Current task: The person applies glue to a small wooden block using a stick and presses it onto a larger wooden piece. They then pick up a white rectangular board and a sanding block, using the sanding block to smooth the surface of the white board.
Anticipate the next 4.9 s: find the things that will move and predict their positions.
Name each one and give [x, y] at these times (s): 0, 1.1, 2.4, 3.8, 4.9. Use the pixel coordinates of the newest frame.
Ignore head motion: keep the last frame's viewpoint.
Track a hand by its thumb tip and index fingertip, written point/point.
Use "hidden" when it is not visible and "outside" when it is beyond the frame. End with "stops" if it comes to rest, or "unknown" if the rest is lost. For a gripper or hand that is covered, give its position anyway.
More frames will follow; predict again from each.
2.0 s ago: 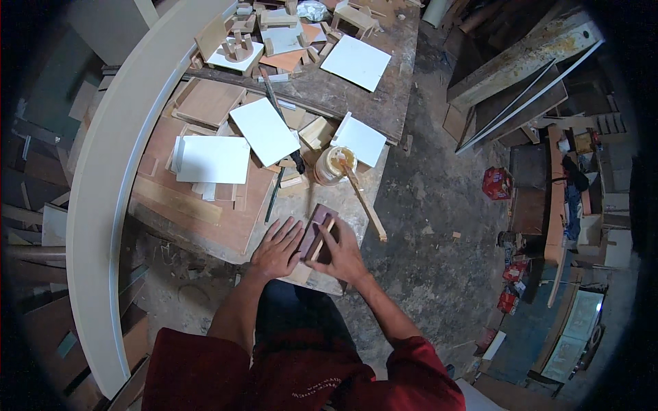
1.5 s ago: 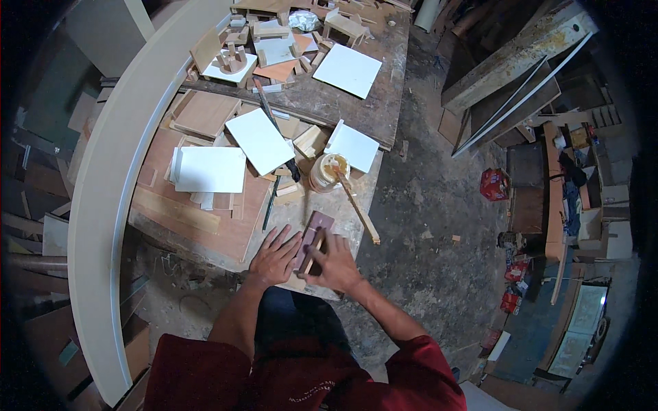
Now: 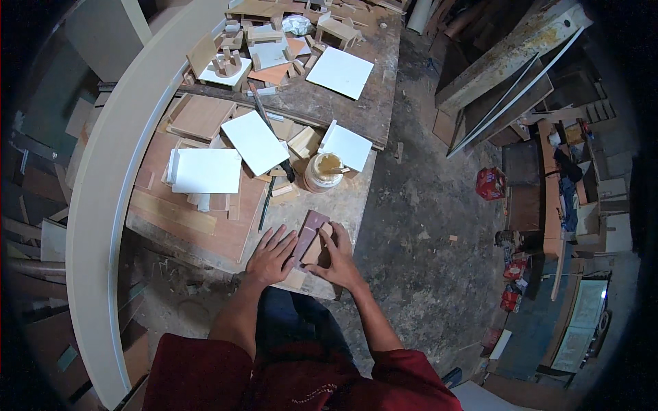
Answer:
right hand: [308, 267]/[322, 232] [340, 270]/[350, 240] [304, 277]/[303, 245] [311, 270]/[313, 237] [306, 268]/[308, 235]

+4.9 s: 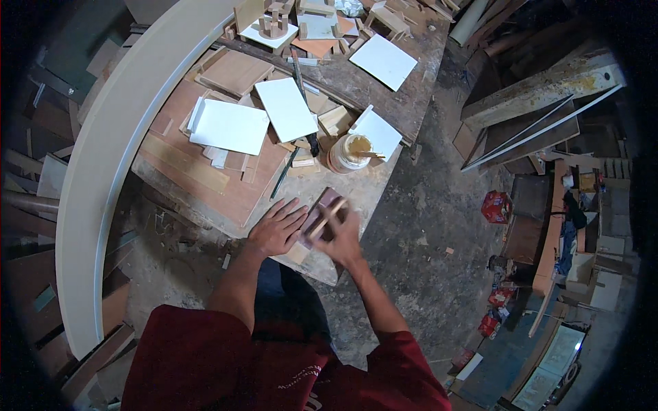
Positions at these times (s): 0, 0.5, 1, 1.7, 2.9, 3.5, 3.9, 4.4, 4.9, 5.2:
small wooden block: [328, 220] [336, 214] [306, 244] [334, 215] [319, 217] [324, 216] [312, 233] [329, 214] [339, 211] [346, 209]
right hand: [310, 247]/[319, 214] [316, 240]/[325, 208] [304, 264]/[302, 230] [312, 244]/[321, 211] [306, 246]/[311, 209] [311, 243]/[317, 204] [309, 252]/[311, 214] [313, 239]/[320, 205] [322, 239]/[326, 205] [323, 237]/[331, 202]

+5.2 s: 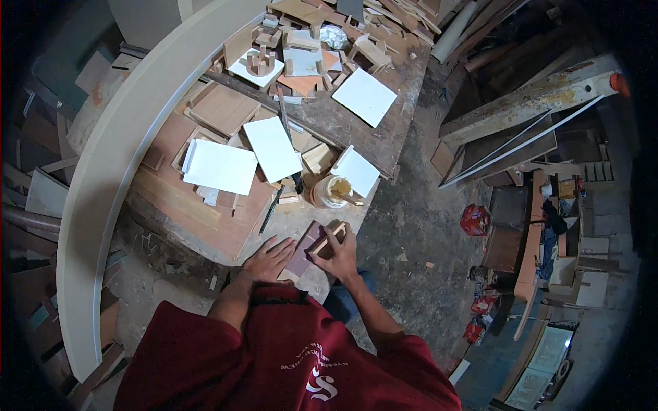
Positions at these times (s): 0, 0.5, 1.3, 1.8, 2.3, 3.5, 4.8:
small wooden block: [329, 240] [313, 257] [305, 264] [326, 243] [320, 247] [330, 238] [320, 247]
right hand: [309, 266]/[315, 235] [309, 275]/[310, 245] [305, 282]/[304, 253] [308, 267]/[317, 240] [309, 266]/[316, 240] [315, 260]/[326, 237] [306, 270]/[318, 234]

